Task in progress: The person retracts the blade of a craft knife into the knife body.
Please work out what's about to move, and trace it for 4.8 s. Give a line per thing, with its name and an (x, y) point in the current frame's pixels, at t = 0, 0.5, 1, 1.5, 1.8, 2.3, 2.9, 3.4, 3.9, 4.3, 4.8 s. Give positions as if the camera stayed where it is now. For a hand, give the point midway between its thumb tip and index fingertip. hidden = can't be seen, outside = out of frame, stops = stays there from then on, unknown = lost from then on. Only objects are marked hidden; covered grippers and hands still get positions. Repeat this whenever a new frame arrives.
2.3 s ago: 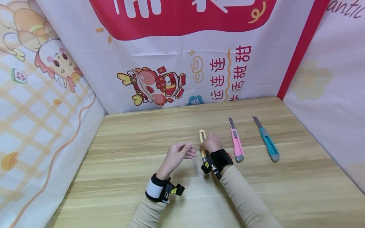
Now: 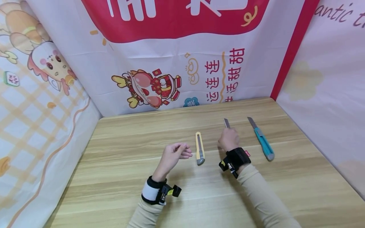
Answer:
pink craft knife: (228, 127) (230, 140) (230, 140) (228, 137) (218, 133) (195, 131) (188, 132) (193, 131) (198, 130) stops
left hand: (186, 145) (186, 146) (186, 146) (186, 146) (187, 147) (192, 148) (192, 152) (191, 150) (196, 155) (197, 160) (197, 161)
right hand: (221, 139) (228, 144) (229, 144) (227, 144) (217, 142) (195, 143) (188, 143) (191, 131) stops

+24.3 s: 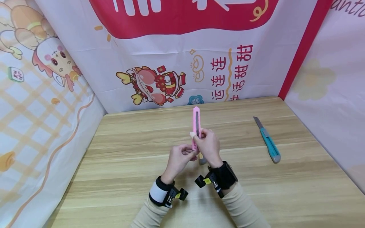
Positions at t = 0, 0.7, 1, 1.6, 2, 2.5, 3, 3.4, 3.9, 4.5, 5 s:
pink craft knife: (197, 129) (209, 131) (222, 136) (234, 141) (237, 144) stops
teal craft knife: (268, 141) (268, 141) (268, 141) (268, 141) (268, 141) (268, 141) (268, 141) (268, 141) (267, 141) (266, 141) (262, 135)
left hand: (195, 150) (194, 145) (193, 145) stops
right hand: (191, 134) (205, 133) (219, 141) (231, 145) (234, 147) (234, 146) (237, 144) (261, 142) (264, 146) (264, 145) (260, 141)

